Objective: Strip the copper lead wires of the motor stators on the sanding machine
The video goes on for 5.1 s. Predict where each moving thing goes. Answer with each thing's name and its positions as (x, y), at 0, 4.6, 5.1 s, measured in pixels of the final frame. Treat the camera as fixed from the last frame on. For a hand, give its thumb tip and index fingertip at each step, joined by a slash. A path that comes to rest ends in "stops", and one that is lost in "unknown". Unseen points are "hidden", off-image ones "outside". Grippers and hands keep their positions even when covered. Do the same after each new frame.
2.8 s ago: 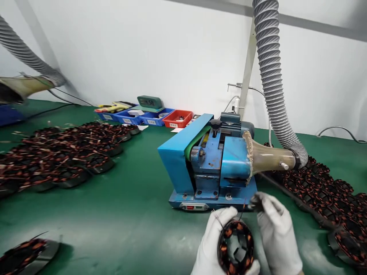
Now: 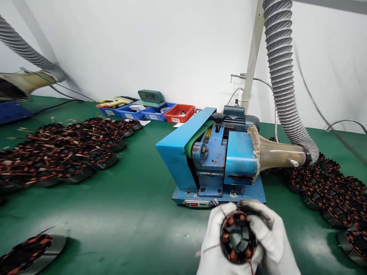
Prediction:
black motor stator with copper windings: (33, 254) outside (252, 272)
right hand: (249, 210)/(246, 201) (229, 255)/(231, 256) (238, 263)/(239, 231)

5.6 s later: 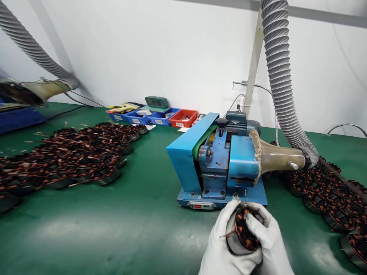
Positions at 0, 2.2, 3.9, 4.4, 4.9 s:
black motor stator with copper windings: (244, 230) (252, 245) (245, 198) (254, 254) (246, 260)
right hand: (245, 214)/(242, 208) (245, 227)/(246, 212) (249, 186)/(243, 186) (253, 238)/(246, 226) (248, 234)/(241, 221)

